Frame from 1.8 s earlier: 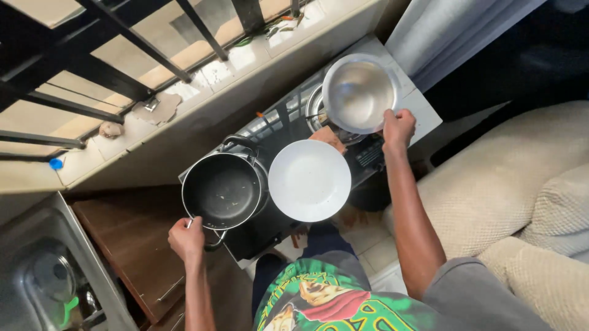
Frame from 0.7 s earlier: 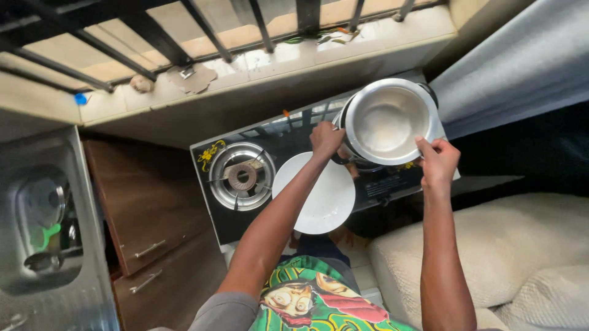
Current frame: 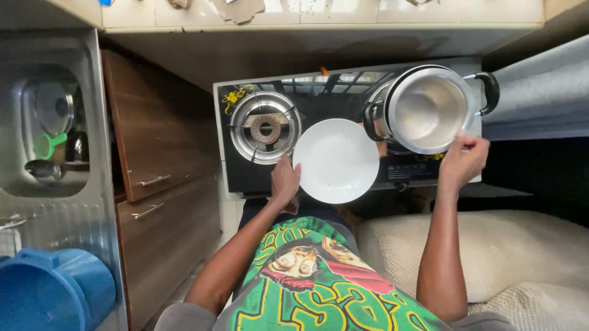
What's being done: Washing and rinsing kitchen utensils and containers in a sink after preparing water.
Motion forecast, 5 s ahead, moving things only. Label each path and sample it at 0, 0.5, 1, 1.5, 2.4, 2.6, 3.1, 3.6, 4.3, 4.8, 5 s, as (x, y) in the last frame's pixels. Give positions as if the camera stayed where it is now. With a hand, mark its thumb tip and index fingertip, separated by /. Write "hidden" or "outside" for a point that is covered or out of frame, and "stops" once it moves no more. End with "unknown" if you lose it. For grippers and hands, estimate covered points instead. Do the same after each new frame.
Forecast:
white plate: (336, 161) (315, 158) (269, 124) (197, 165) hidden hidden hidden hidden hidden hidden hidden
small glass lid with black knob: (53, 109) (53, 109) (53, 109) (53, 109) (16, 132) (7, 140) stops
pink dishcloth: hidden hidden hidden hidden outside outside outside outside outside (4, 142) outside
left hand: (299, 162)/(291, 162) (276, 162)/(273, 156) (236, 133)/(233, 128) (112, 197)/(115, 195) outside outside (64, 135)/(71, 128) (29, 147)/(35, 143) (21, 169)/(29, 160) (38, 128)/(52, 133) (22, 134)/(47, 140)
right hand: (463, 136)/(465, 146) (353, 164)/(356, 161) (313, 126)/(317, 120) (162, 128)/(167, 119) (63, 90)/(68, 89) (67, 107)/(71, 105) (18, 112)/(22, 115) outside outside (41, 98)/(34, 97) (71, 91)/(70, 92)

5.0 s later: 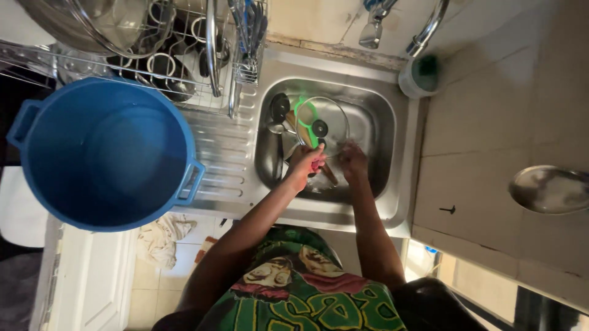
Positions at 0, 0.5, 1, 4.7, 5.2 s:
left hand: (324, 145)/(314, 151) (325, 139)/(327, 143) (339, 146)/(337, 146) (355, 139)/(347, 146) (341, 165)/(344, 154)
right hand: (354, 149)/(354, 146) (340, 143)/(331, 149) (345, 142)/(342, 133) (349, 143)/(342, 137) (351, 150)/(345, 139)

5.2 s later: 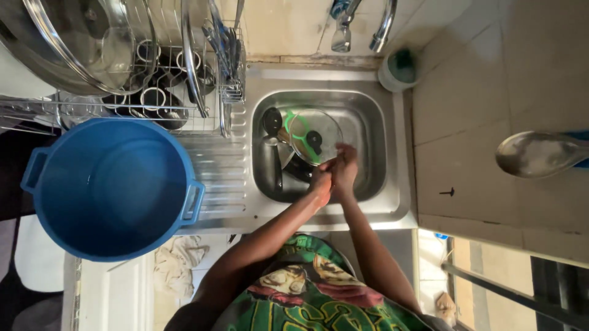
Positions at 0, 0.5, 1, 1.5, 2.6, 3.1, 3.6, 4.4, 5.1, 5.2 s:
small glass lid with black knob: (316, 138) (316, 138) (313, 139) (308, 139) (308, 150) (312, 140) (299, 143) (315, 161) (305, 147) (306, 144)
pink dishcloth: hidden (331, 168) (318, 155) (303, 141) (319, 129) (298, 136) (296, 152) (300, 129) (330, 121) (334, 122)
left hand: (339, 168)/(340, 156) (328, 152)/(328, 150) (293, 136)/(283, 131) (284, 128)/(291, 138) (292, 129)/(293, 135) (283, 127)/(281, 129) (275, 126)/(271, 128) (290, 124)/(292, 136) (299, 114)/(300, 120) (294, 110)/(297, 117)
right hand: (345, 151)/(337, 142) (347, 153)/(343, 152) (302, 159)/(298, 145) (299, 153)/(298, 136) (311, 157)/(304, 141) (299, 152)/(294, 141) (309, 169)/(308, 169) (298, 124)/(297, 121) (332, 120)/(335, 115) (334, 122)/(338, 119)

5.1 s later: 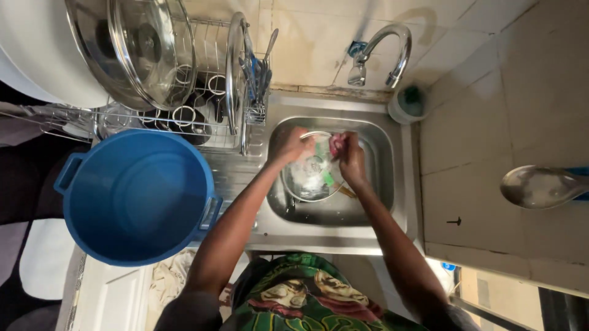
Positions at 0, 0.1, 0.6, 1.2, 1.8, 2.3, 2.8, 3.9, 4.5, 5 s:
small glass lid with black knob: (313, 166) (314, 164) (311, 173) (301, 161) (299, 165) (303, 158) (332, 140) (300, 155) (311, 162) (294, 155)
pink dishcloth: (337, 144) (341, 146) (338, 161) (304, 160) (300, 158) (297, 156) (348, 147) (304, 152) hidden hidden
left hand: (309, 136)/(310, 142) (304, 132)/(307, 139) (303, 147)/(303, 154) (276, 147)/(280, 154) (282, 150)/(275, 154) (285, 144)/(277, 149) (301, 139)/(300, 145) (309, 165)/(299, 157) (312, 168)/(306, 164) (292, 151)/(286, 155)
right hand: (339, 143)/(342, 140) (340, 146)/(345, 144) (340, 158)/(343, 156) (307, 167)/(302, 149) (330, 160)/(324, 151) (297, 159)/(297, 144) (348, 144)/(349, 143) (313, 146)/(303, 142) (325, 138)/(323, 134) (352, 166)/(350, 163)

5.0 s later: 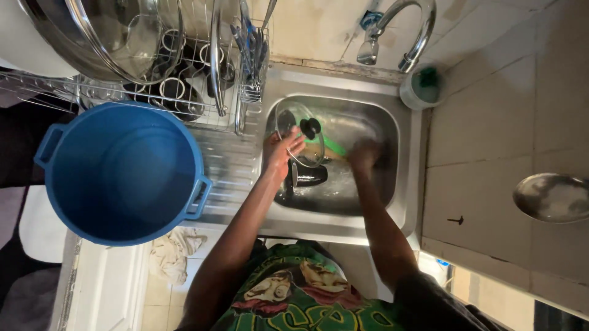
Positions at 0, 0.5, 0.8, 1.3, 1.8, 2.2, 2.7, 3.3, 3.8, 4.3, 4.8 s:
small glass lid with black knob: (300, 133) (296, 136) (303, 133) (319, 136) (298, 140) (324, 136) (356, 127) (302, 144) (312, 139) (305, 135) (338, 127)
pink dishcloth: hidden (334, 143) (348, 144) (370, 146) (350, 136) (310, 138) (370, 151) (347, 141) (320, 133) (361, 146) (336, 122)
left hand: (298, 128)/(291, 133) (288, 125)/(291, 133) (304, 132)/(303, 138) (308, 133)/(309, 134) (296, 143)/(285, 141) (317, 132)/(313, 133) (333, 124)/(312, 120) (287, 136)/(288, 136) (295, 141)/(294, 139) (294, 139)/(288, 133) (312, 133)/(316, 131)
right hand: (361, 147)/(359, 144) (342, 131)/(334, 129) (316, 140)/(313, 130) (371, 138)/(374, 136) (363, 131)/(359, 127) (301, 142)/(304, 125) (373, 139)/(372, 142) (351, 140)/(352, 128) (315, 133)/(311, 123) (368, 138)/(369, 132) (336, 111)/(332, 116)

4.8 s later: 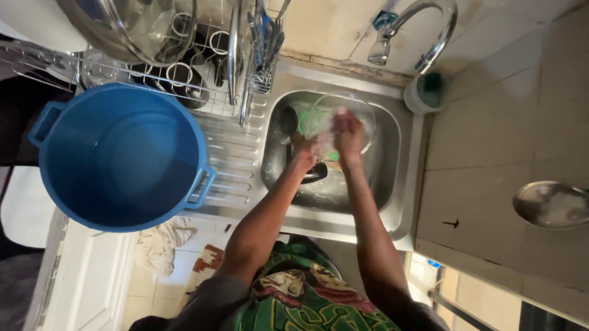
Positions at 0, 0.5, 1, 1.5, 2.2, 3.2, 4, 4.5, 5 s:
small glass lid with black knob: (339, 127) (341, 125) (295, 150) (150, 140) (157, 153) stops
pink dishcloth: (340, 122) hidden hidden hidden (314, 158) (297, 149) (320, 143) (317, 139) (324, 145)
left hand: (313, 132)/(317, 130) (332, 137)/(336, 144) (326, 162)/(315, 164) (321, 170)/(316, 157) (312, 144)/(313, 148) (303, 137)/(298, 136) (320, 132)/(315, 138) (322, 136)/(323, 139) (318, 130)/(317, 131)
right hand: (341, 112)/(336, 116) (358, 132)/(360, 122) (311, 164)/(308, 157) (163, 135)/(147, 125) (354, 132)/(352, 126) (343, 130)/(337, 130) (356, 140)/(355, 139) (320, 131)/(309, 127) (329, 144)/(326, 139)

